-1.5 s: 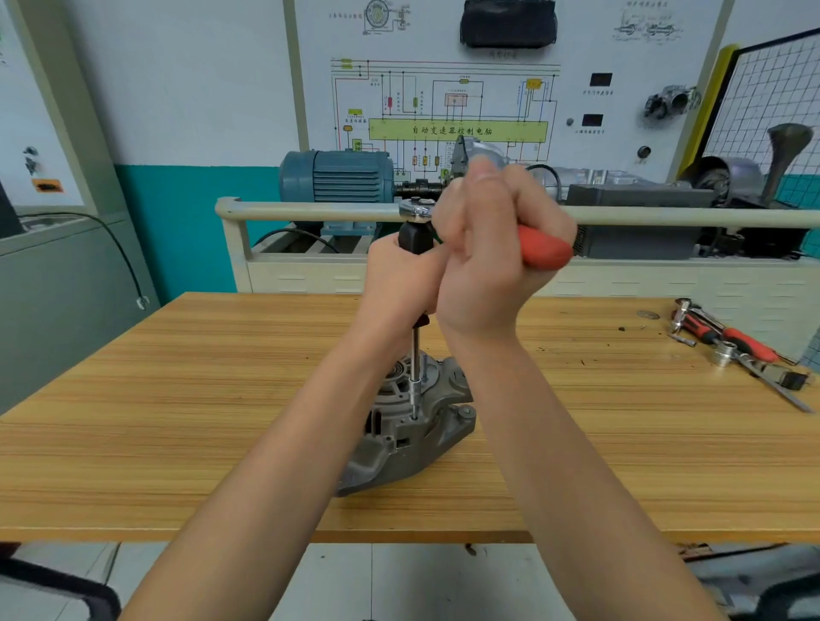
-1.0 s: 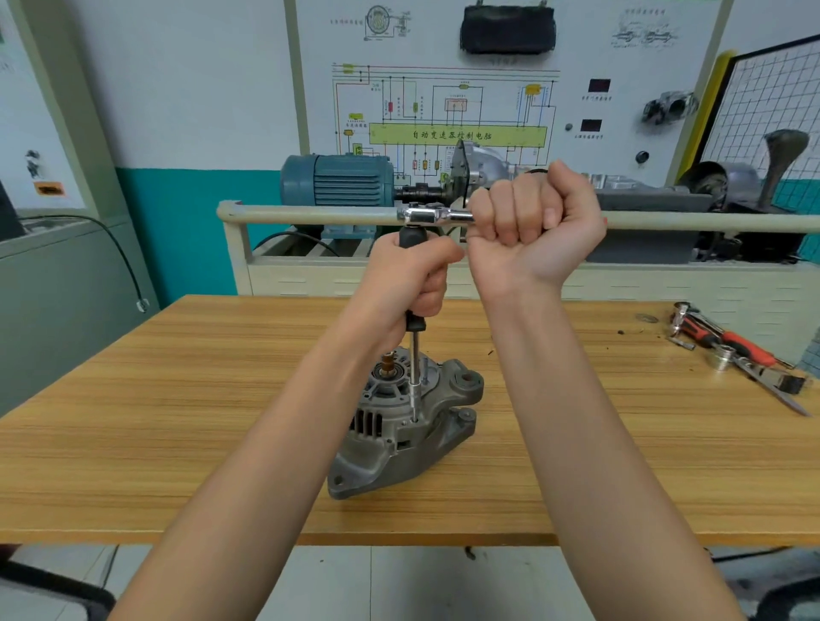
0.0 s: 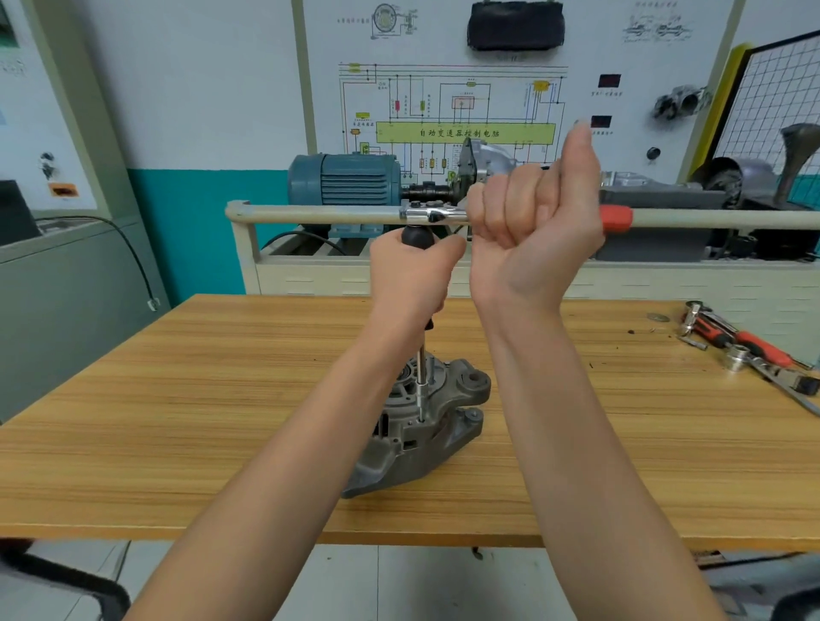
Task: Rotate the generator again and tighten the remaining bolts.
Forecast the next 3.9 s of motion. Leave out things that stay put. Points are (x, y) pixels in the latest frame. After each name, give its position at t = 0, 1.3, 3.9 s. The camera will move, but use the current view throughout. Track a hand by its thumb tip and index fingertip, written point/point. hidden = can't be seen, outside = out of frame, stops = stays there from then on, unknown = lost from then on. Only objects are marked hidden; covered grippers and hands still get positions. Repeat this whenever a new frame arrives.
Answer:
red-handled ratchet wrench: (515, 216) (534, 216) (503, 224)
left hand: (455, 257)/(432, 259) (480, 257)/(445, 272) (467, 252)/(444, 255)
right hand: (553, 123)/(540, 224) (555, 143)/(566, 230) (486, 149)/(501, 218)

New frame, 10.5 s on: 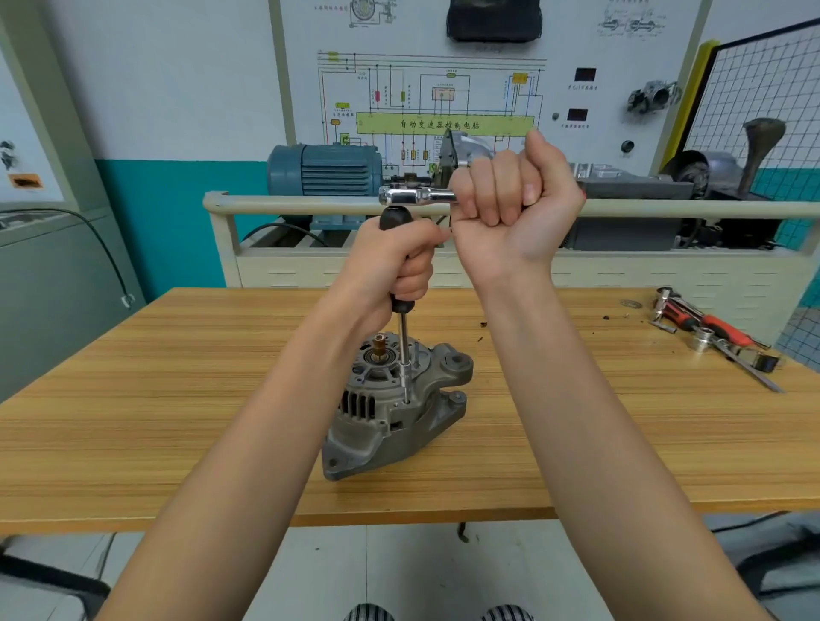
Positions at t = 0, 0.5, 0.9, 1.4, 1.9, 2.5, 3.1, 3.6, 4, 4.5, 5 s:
red-handled ratchet wrench: (480, 196) (459, 220) (487, 198) (490, 209) (503, 203) (498, 196) (503, 196) (480, 211) (506, 197) (485, 207) (483, 197)
left hand: (447, 241)/(406, 254) (440, 212)/(424, 238) (450, 239)/(414, 249) (451, 236)/(422, 241) (443, 243)/(418, 245) (465, 243)/(418, 253) (455, 240)/(426, 246) (443, 230)/(427, 237) (454, 247)/(424, 255) (448, 237)/(433, 250) (453, 240)/(413, 258)
right hand: (511, 137)/(530, 204) (415, 145)/(448, 193) (523, 145)/(542, 211) (483, 140)/(493, 200) (510, 135)/(521, 214) (531, 145)/(554, 210) (498, 127)/(511, 199) (459, 142)/(477, 190) (518, 128)/(539, 207) (471, 127)/(483, 192) (519, 140)/(542, 209)

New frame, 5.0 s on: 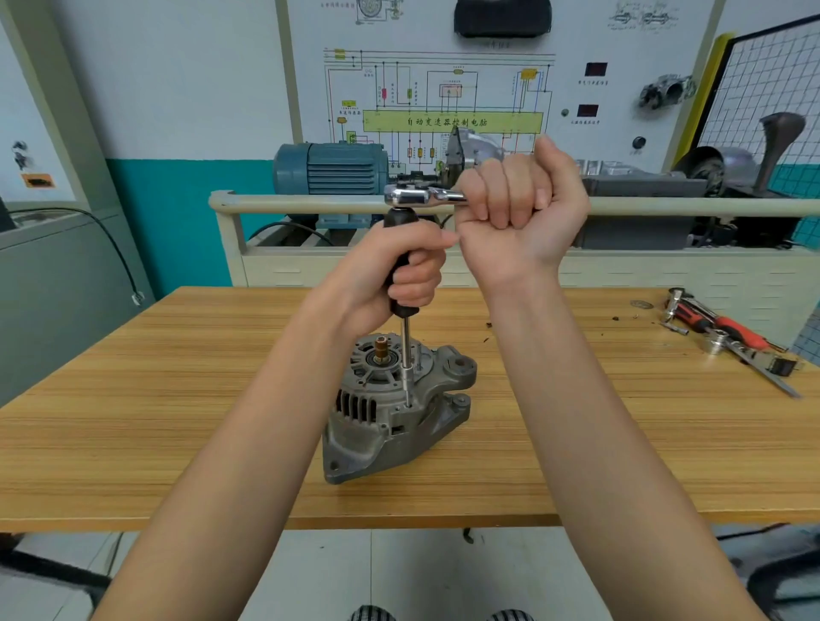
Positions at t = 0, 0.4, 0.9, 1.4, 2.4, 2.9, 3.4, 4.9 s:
red-handled ratchet wrench: (486, 197) (491, 200) (486, 195) (452, 215) (451, 221) (485, 193) (487, 206) (494, 205)
left hand: (455, 241)/(413, 260) (438, 239)/(419, 244) (452, 238)/(413, 254) (429, 208)/(428, 212) (421, 206)/(436, 224) (455, 236)/(412, 254) (442, 236)/(416, 237) (443, 245)/(422, 246)
right hand: (524, 138)/(547, 209) (489, 128)/(494, 199) (519, 129)/(547, 202) (413, 141)/(444, 189) (415, 152)/(429, 205) (525, 141)/(546, 203) (480, 131)/(483, 206) (488, 136)/(494, 197)

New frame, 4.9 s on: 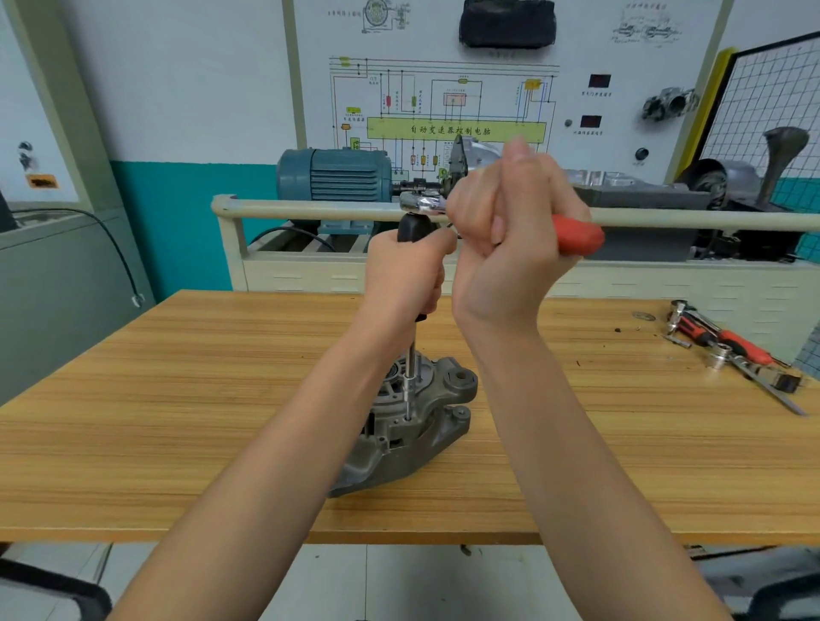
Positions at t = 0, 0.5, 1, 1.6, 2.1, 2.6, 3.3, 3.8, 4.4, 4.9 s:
red-handled ratchet wrench: (500, 220) (514, 213) (504, 205) (506, 209) (515, 208) (502, 204) (510, 200) (507, 203) (517, 204) (498, 209)
left hand: (446, 256)/(424, 258) (464, 261)/(421, 273) (457, 260)/(419, 271) (462, 260)/(419, 273) (459, 264)/(434, 269) (448, 257)/(424, 258) (455, 252)/(430, 262) (448, 257)/(423, 262) (456, 253)/(429, 258) (445, 249)/(428, 250)
right hand: (494, 149)/(500, 212) (548, 151)/(564, 230) (536, 141)/(553, 219) (533, 138)/(548, 227) (535, 131)/(546, 222) (512, 124)/(519, 213) (520, 120)/(538, 206) (515, 122)/(528, 211) (532, 120)/(543, 214) (495, 131)/(496, 204)

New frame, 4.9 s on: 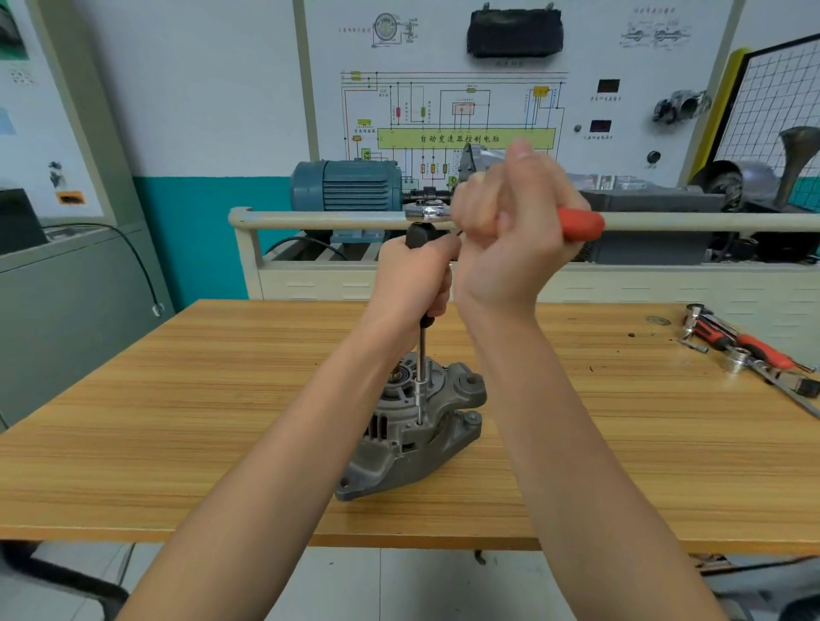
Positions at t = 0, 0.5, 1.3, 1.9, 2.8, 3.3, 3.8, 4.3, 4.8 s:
red-handled ratchet wrench: (502, 219) (511, 218) (507, 211) (502, 209) (525, 218) (505, 215) (508, 215) (508, 209) (512, 218)
left hand: (454, 257)/(437, 258) (453, 261)/(434, 263) (455, 265)/(429, 267) (452, 251)/(425, 255) (461, 270)/(436, 266) (475, 273)/(427, 281) (474, 277)/(431, 281) (462, 269)/(433, 270) (450, 270)/(431, 271)
right hand: (498, 145)/(500, 215) (510, 151)/(514, 225) (511, 134)/(527, 219) (505, 132)/(519, 218) (546, 152)/(563, 232) (541, 160)/(567, 226) (545, 150)/(566, 221) (517, 132)/(530, 218) (512, 143)/(521, 224)

